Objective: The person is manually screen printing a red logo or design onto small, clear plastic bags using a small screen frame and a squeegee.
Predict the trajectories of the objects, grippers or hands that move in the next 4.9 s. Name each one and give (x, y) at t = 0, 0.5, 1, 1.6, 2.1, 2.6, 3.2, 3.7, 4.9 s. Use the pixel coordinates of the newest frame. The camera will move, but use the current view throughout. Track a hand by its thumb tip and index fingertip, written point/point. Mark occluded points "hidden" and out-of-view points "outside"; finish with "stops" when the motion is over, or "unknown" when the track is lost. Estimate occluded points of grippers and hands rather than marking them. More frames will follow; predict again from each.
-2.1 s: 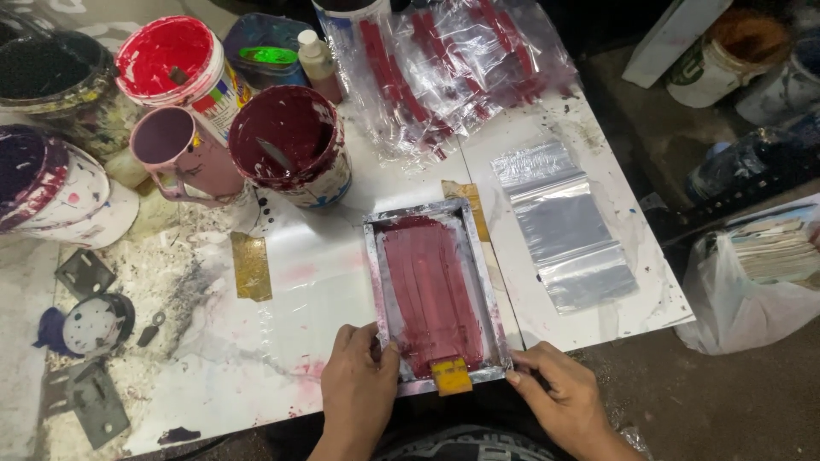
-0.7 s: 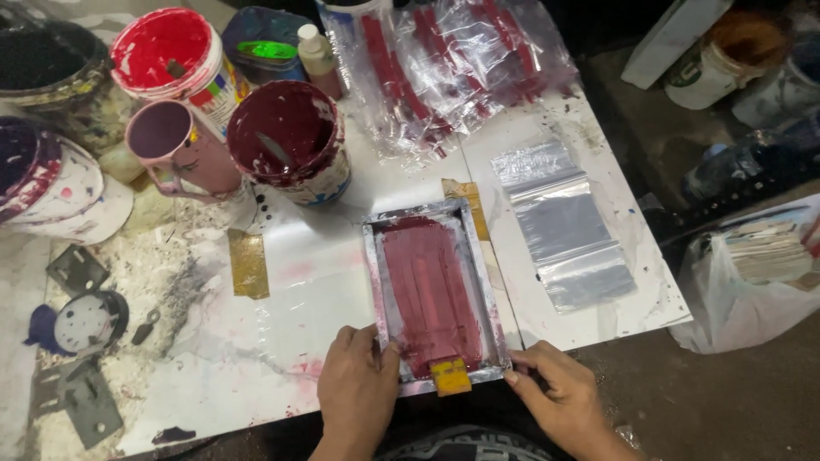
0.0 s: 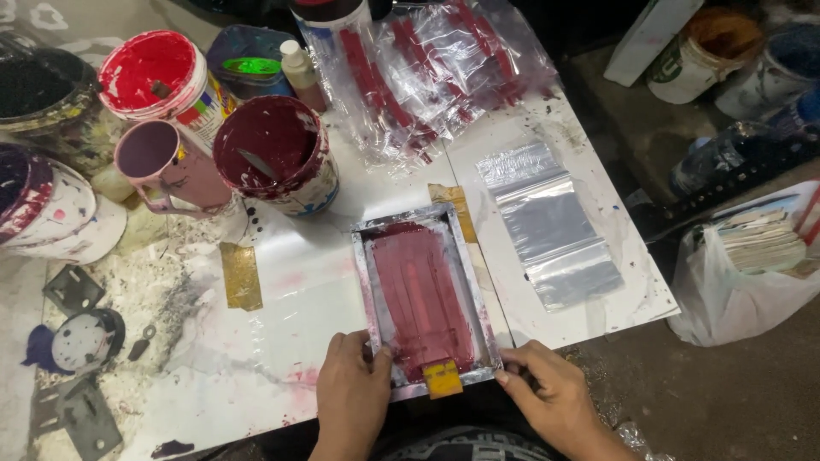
yellow squeegee: (442, 379) (442, 379) (442, 379) (442, 379) (435, 378) (434, 351) (427, 334) (403, 244) (410, 254)
left hand: (386, 347)/(369, 336) (371, 345)/(371, 314) (279, 366)/(279, 340) (330, 386)/(325, 358) (379, 382)/(365, 332) (407, 400)/(374, 335) (407, 398)/(377, 338) (405, 399)/(376, 338) (418, 392)/(378, 334)
right hand: (501, 376)/(501, 346) (505, 368)/(491, 343) (517, 363)/(495, 342) (507, 359)/(489, 340) (446, 403)/(429, 368) (434, 357)/(431, 351) (419, 330)/(424, 337) (404, 242)/(400, 241) (410, 258)/(402, 251)

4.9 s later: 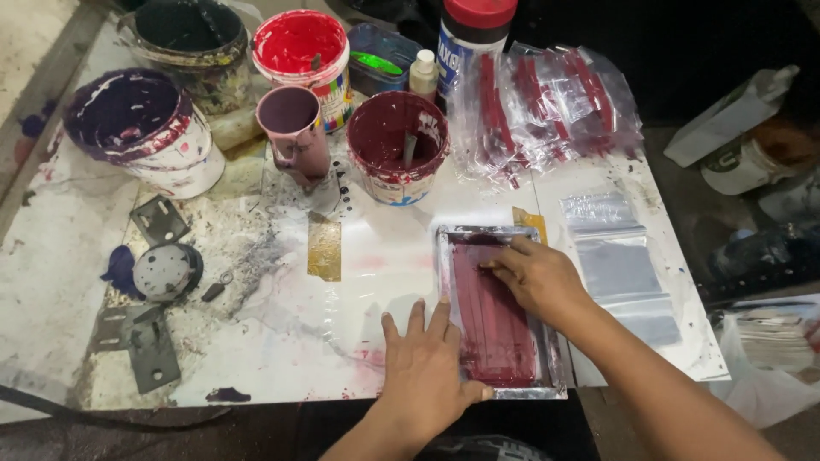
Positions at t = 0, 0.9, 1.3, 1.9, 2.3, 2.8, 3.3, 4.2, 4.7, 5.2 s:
yellow squeegee: (493, 266) (488, 263) (500, 356) (485, 259) (487, 258) (488, 287) (501, 319) (497, 367) (500, 369) (488, 258)
right hand: (496, 269)/(490, 261) (495, 271)/(490, 265) (504, 356)/(515, 363) (490, 258)/(483, 256) (493, 259)/(488, 254) (490, 291)/(486, 283) (509, 318)/(506, 329) (510, 373)/(505, 365) (503, 379)/(503, 374) (497, 261)/(488, 257)

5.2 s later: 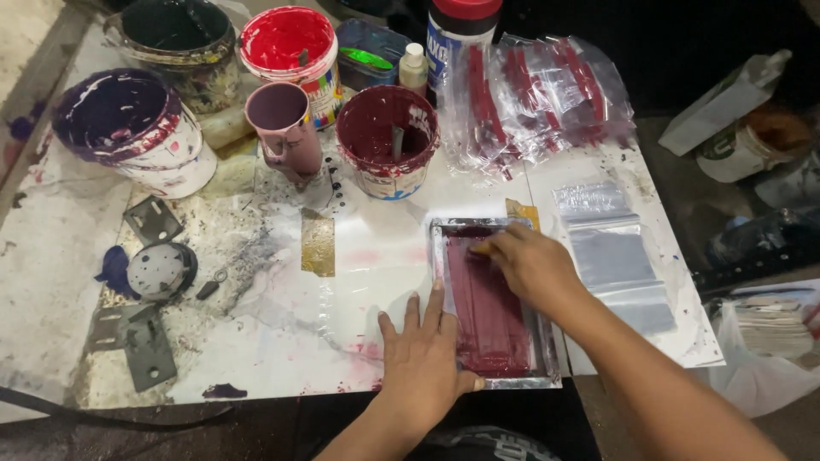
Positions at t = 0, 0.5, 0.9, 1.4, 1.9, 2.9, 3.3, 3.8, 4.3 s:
yellow squeegee: (480, 250) (489, 340) (493, 370) (486, 257) (491, 332) (505, 378) stops
left hand: (482, 384)/(450, 322) (481, 383)/(450, 319) (479, 381)/(448, 326) (481, 384)/(449, 319) (479, 384)/(447, 319) (462, 304)/(439, 302) (457, 301)/(436, 306) (446, 300)/(435, 315) (442, 302)/(435, 313)
right hand: (489, 252)/(480, 249) (493, 343)/(488, 333) (501, 382)/(499, 375) (495, 255)/(491, 257) (495, 339)/(489, 327) (563, 298)/(563, 308) (552, 291)/(566, 305) stops

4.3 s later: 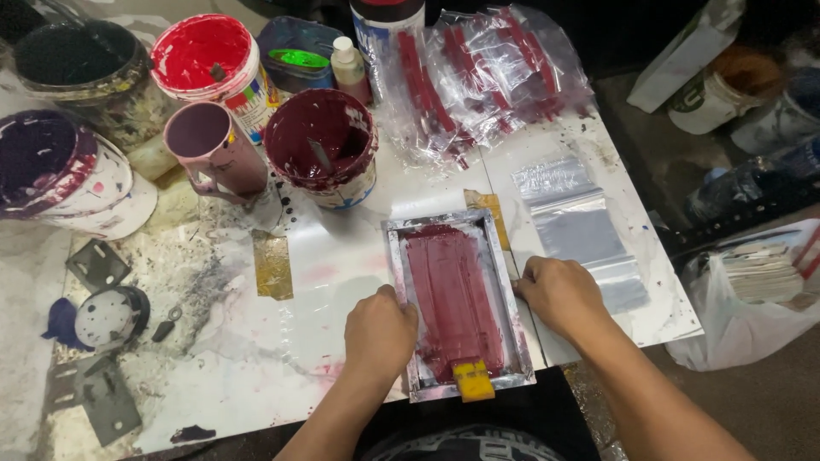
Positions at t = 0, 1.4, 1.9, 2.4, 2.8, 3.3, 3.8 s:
right hand: (516, 282)/(530, 294) (516, 283)/(533, 297) (517, 283)/(532, 297) (517, 284)/(534, 295) (538, 287)/(530, 286) (533, 282)/(533, 286) (527, 278)/(534, 292)

